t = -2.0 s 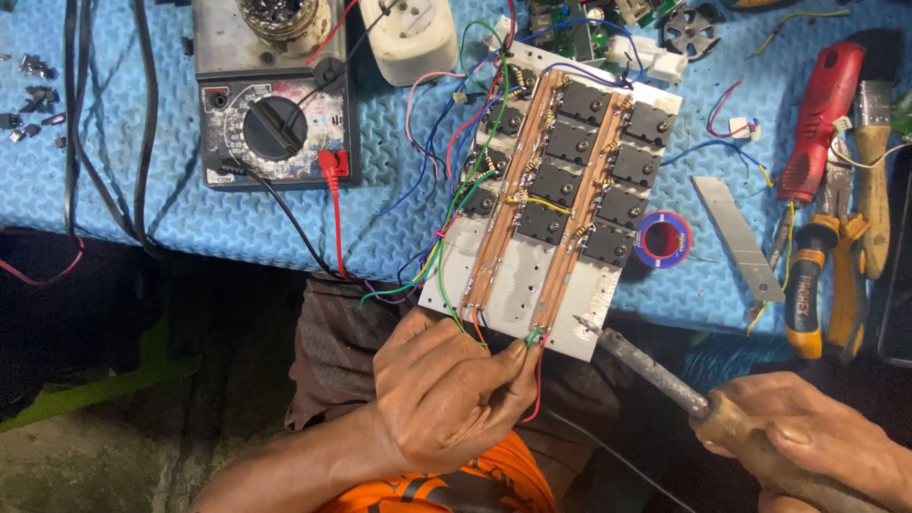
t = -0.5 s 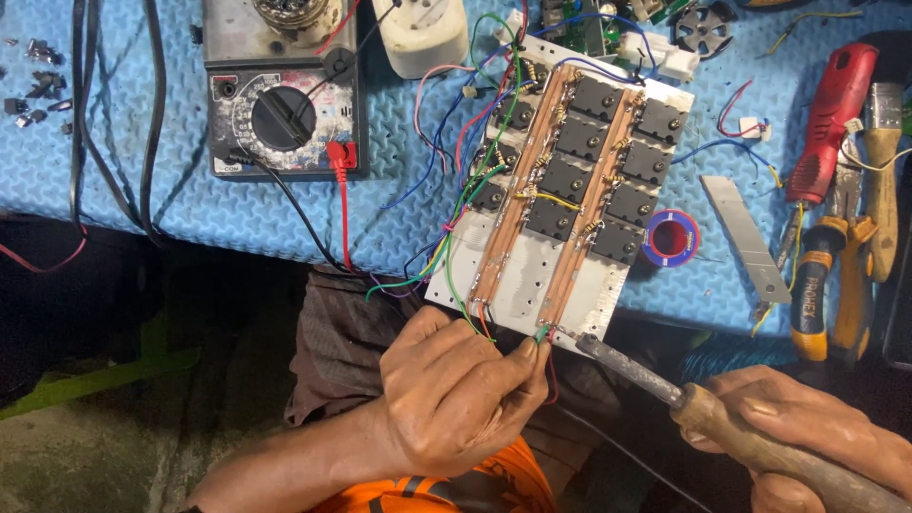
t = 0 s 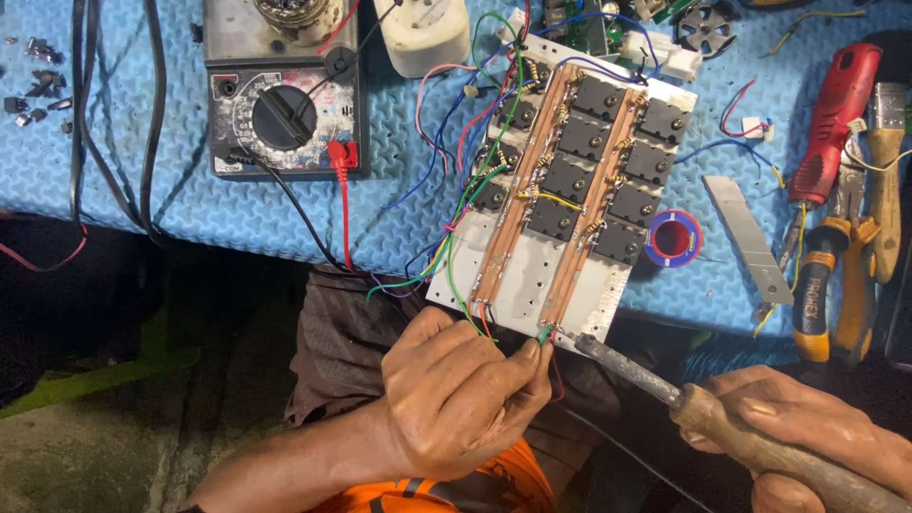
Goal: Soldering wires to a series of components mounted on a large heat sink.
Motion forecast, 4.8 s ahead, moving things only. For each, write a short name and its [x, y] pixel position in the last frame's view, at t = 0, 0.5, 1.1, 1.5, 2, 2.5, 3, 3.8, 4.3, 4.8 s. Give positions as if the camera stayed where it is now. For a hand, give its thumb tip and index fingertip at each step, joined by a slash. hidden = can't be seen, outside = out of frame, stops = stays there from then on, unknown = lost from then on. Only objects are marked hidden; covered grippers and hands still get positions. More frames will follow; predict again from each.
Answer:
wooden-handled soldering iron: [693, 406] [691, 405] [693, 405] [693, 403] [724, 427] [743, 423] outside outside outside outside
short green wire: [543, 335] [543, 336] [546, 334] [546, 332] [545, 336] [544, 337] [551, 334] [539, 363] [533, 360] [549, 362]
left hand: [548, 342]/[525, 370] [545, 343]/[524, 368] [551, 343]/[526, 368] [553, 342]/[529, 365] [550, 340]/[524, 371] [557, 343]/[535, 367] [564, 355]/[558, 353] [535, 413]/[528, 405] [525, 408]/[522, 401] [547, 421]/[558, 382]
right hand: [766, 467]/[731, 397] [754, 462]/[728, 395] [788, 489]/[732, 407] [753, 460]/[729, 398] [790, 468]/[733, 458] [809, 505]/[800, 450] [834, 407]/outside outside outside outside

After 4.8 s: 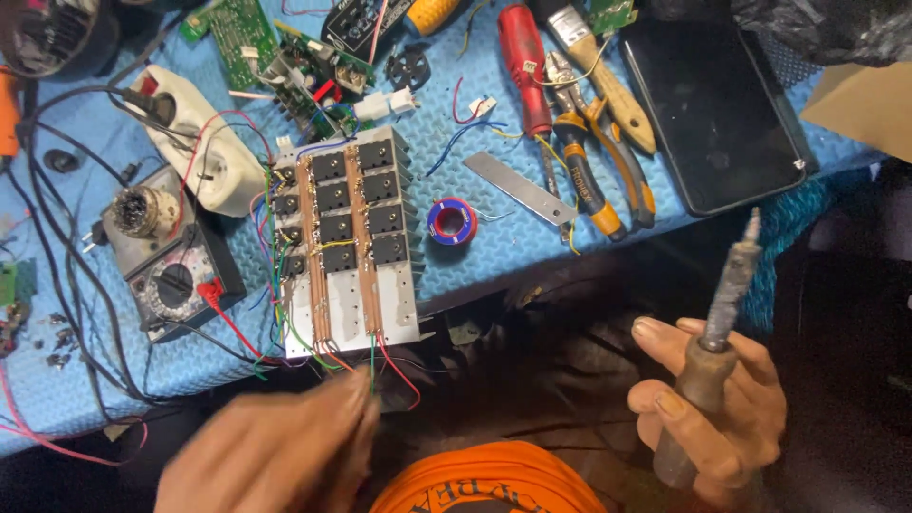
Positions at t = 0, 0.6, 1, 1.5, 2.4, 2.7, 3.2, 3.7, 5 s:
wooden-handled soldering iron: [710, 358] [741, 418] [718, 417] [715, 418] [716, 443] [707, 443] [687, 440] [589, 419] [425, 417]
short blue wire: [453, 140] hidden hidden hidden hidden hidden [405, 142] [307, 318] [378, 470]
left hand: [359, 411]/[359, 379] [478, 123]/[498, 111] [476, 113]/[464, 122] [468, 112]/[459, 121] [492, 126]/[482, 135] [488, 115]/[467, 136] [394, 75]/[386, 76] [225, 310]/[235, 306] [340, 505]/[346, 495]
right hand: [649, 399]/[660, 405] [689, 449]/[690, 461] [674, 436]/[670, 457] [677, 461]/[666, 457] [689, 508]/[660, 478] [667, 463]/[655, 483] [644, 473]/[635, 477] [547, 446]/[562, 478] [408, 475]/[418, 489]

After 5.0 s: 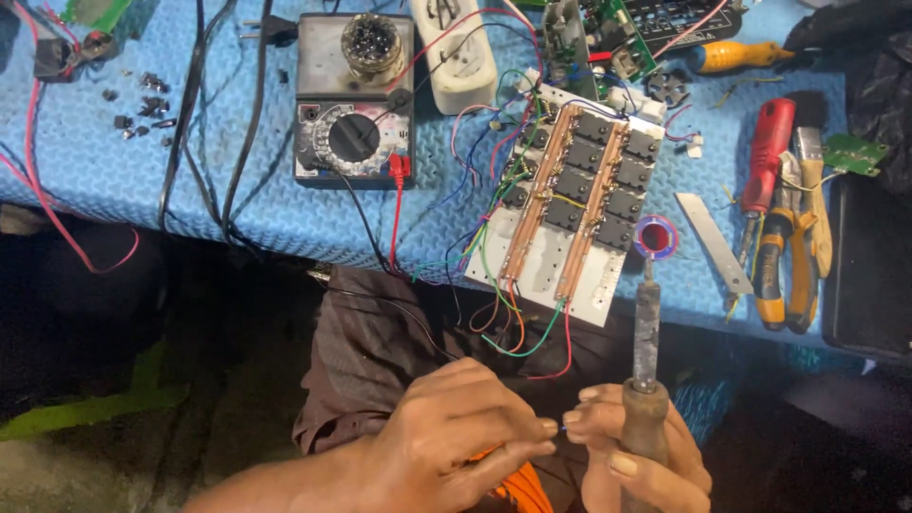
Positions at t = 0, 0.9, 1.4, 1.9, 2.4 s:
wooden-handled soldering iron: [644, 400] [641, 358] [708, 394] [800, 454] [779, 410]
short blue wire: [561, 426] [548, 405] [553, 363] [551, 297] [556, 292]
left hand: [549, 444]/[547, 437] [559, 403]/[552, 409] [550, 364]/[536, 374] [543, 296]/[537, 311] [543, 286]/[541, 303]
right hand: [593, 443]/[614, 462] [605, 424]/[633, 425] [645, 434]/[644, 448] [731, 474]/[713, 460] [822, 489]/[834, 423]

